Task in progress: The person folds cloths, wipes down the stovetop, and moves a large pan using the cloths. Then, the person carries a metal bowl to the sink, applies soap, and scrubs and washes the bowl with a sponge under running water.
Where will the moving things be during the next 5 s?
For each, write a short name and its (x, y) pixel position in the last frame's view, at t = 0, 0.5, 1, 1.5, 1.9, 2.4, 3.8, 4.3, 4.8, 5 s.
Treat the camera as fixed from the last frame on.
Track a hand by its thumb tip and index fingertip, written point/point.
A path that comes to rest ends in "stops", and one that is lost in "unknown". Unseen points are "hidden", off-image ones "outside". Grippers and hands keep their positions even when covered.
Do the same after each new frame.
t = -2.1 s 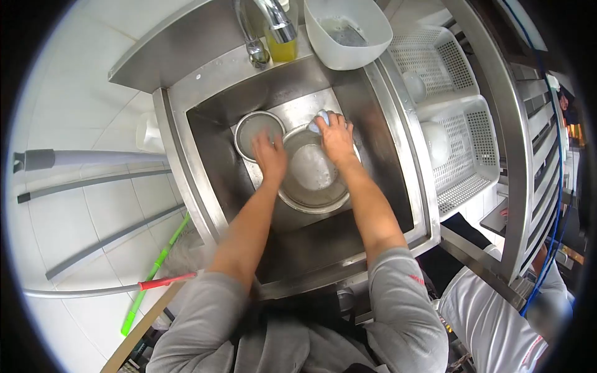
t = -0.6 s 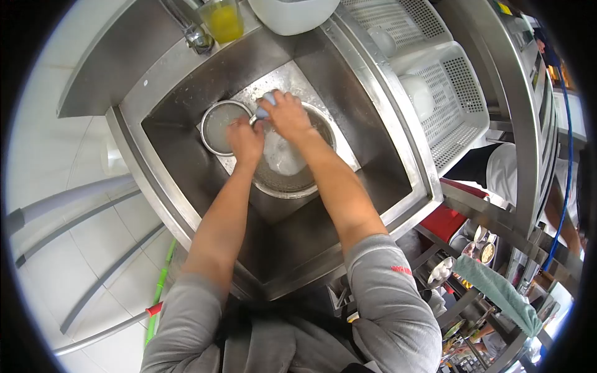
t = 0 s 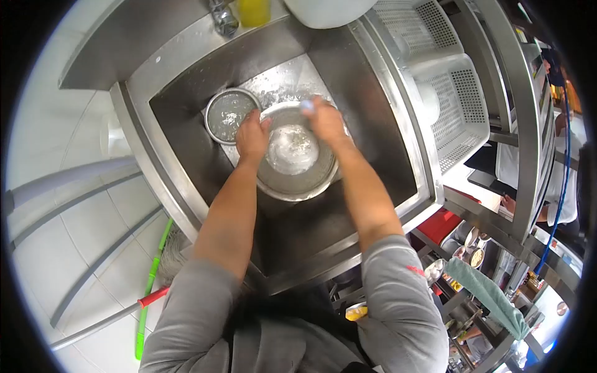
large metal bowl: (296, 151) (298, 152) (302, 155) (300, 155) (293, 152) (292, 152) (297, 131) (305, 128) (296, 137) (296, 137)
blue and green sponge: (309, 107) (325, 119) (319, 116) (295, 106) (297, 104) (281, 105) (274, 153) (279, 140) (291, 105) (285, 84)
chrome faucet lever: (226, 25) (226, 25) (226, 25) (226, 25) (226, 25) (226, 25) (226, 25) (226, 25) (221, 33) (219, 37)
left hand: (268, 120)/(260, 114) (274, 121)/(266, 116) (271, 128)/(262, 126) (277, 122)/(267, 120) (266, 120)/(256, 118) (274, 117)/(265, 114) (257, 124)/(254, 129) (256, 124)/(256, 124) (209, 25)/(219, 29) (206, 39)/(222, 43)
right hand: (305, 113)/(313, 107) (313, 114)/(320, 110) (308, 114)/(315, 105) (292, 112)/(295, 103) (293, 110)/(299, 101) (287, 108)/(293, 101) (278, 149)/(276, 149) (280, 125)/(276, 124) (307, 83)/(284, 94) (310, 62)/(281, 67)

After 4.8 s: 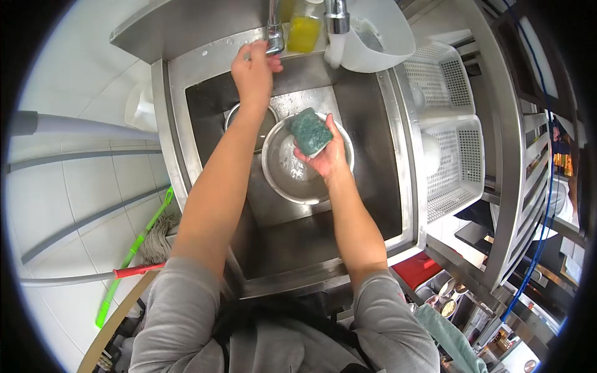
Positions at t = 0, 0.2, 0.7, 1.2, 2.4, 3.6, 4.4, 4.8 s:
large metal bowl: (307, 159) (307, 159) (307, 159) (312, 152) (315, 162) (318, 167) (315, 164) (315, 169)
blue and green sponge: (310, 131) (313, 113) (306, 143) (280, 167) (284, 145) (283, 163) (283, 177) (283, 154)
left hand: (264, 41)/(269, 46) (256, 53)/(268, 60) (268, 116)/(265, 111) (274, 133)/(274, 129) (277, 135)/(279, 136) (276, 140)/(279, 142) (280, 139)/(280, 144) (275, 142)/(277, 144)
right hand: (328, 116)/(306, 120) (338, 100)/(312, 98) (305, 137)/(315, 140) (286, 151)/(283, 151) (282, 158)/(284, 145) (288, 158)/(287, 157) (283, 162)/(283, 158) (284, 157)/(282, 155)

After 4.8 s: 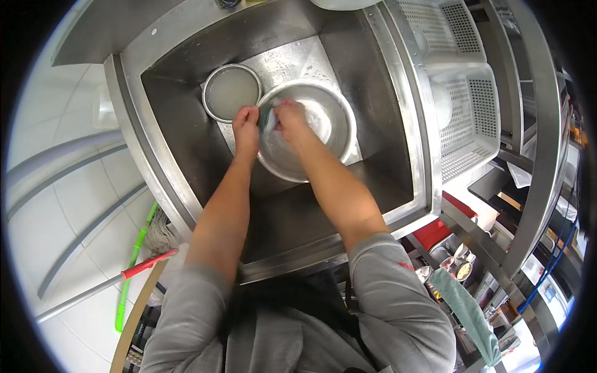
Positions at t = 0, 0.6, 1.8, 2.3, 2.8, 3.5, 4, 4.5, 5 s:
large metal bowl: (305, 131) (304, 129) (294, 125) (296, 125) (296, 127) (299, 121) (299, 120) (304, 127) (305, 126)
blue and green sponge: (269, 117) (269, 119) (317, 112) (309, 122) (291, 141) (309, 125) (296, 147) (283, 142) (281, 133)
left hand: (256, 106)/(259, 108) (253, 111)/(255, 111) (254, 109)/(249, 98) (256, 113)/(251, 99) (258, 108)/(251, 95) (260, 109)/(255, 93) (256, 110)/(249, 94) (262, 113)/(255, 100) (265, 119)/(256, 109)
right hand: (270, 121)/(268, 119) (271, 115)/(268, 112) (307, 125)/(305, 117) (307, 132)/(307, 125) (295, 137)/(296, 137) (307, 129)/(306, 126) (292, 148)/(293, 142) (285, 136)/(284, 129) (285, 140)/(282, 135)

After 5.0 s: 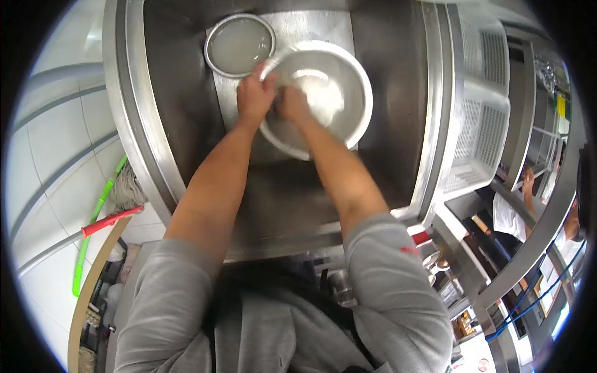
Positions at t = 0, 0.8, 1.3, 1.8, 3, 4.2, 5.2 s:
large metal bowl: (313, 100) (314, 107) (314, 100) (306, 90) (305, 111) (301, 116) (306, 113)
blue and green sponge: (282, 101) (284, 111) (289, 74) (278, 106) (283, 88) (306, 114) (307, 101)
left hand: (272, 81)/(264, 68) (277, 78)/(272, 61) (272, 75)/(271, 56) (262, 92)/(254, 77) (270, 80)/(274, 59) (264, 90)/(277, 62) (263, 91)/(268, 63)
right hand: (284, 108)/(282, 103) (283, 113)/(282, 107) (287, 80)/(289, 82) (281, 104)/(282, 102) (283, 84)/(281, 84) (301, 121)/(299, 119) (301, 114)/(304, 101)

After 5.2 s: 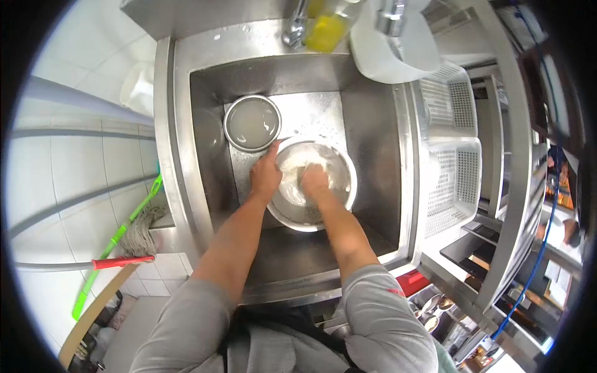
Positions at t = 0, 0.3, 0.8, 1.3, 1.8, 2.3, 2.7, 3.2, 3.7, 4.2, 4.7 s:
large metal bowl: (309, 183) (295, 175) (304, 174) (317, 171) (314, 177) (314, 177) (314, 177) (311, 178) (308, 181) (310, 181) (300, 187)
blue and green sponge: (307, 173) (308, 185) (371, 170) (295, 186) (305, 162) (322, 132) (332, 138) (309, 142) (320, 150) (317, 143) (299, 146)
chrome faucet lever: (293, 39) (293, 39) (293, 34) (279, 48) stops
left hand: (274, 165)/(278, 142) (277, 141)/(272, 130) (307, 36)/(285, 28) (297, 130)/(283, 113) (288, 160)/(276, 145) (318, 120)/(329, 126) (339, 137)/(325, 132) (287, 143)/(281, 137) (291, 147)/(285, 144) (284, 153)/(277, 150) (277, 153)/(275, 145)
right hand: (302, 184)/(304, 174) (294, 185)/(290, 171) (356, 171)/(346, 164) (305, 195)/(301, 183) (311, 148)/(305, 148) (324, 133)/(325, 125) (329, 133)/(331, 128) (306, 140)/(311, 123) (323, 129)/(329, 116) (314, 143)/(320, 138) (303, 151)/(302, 144)

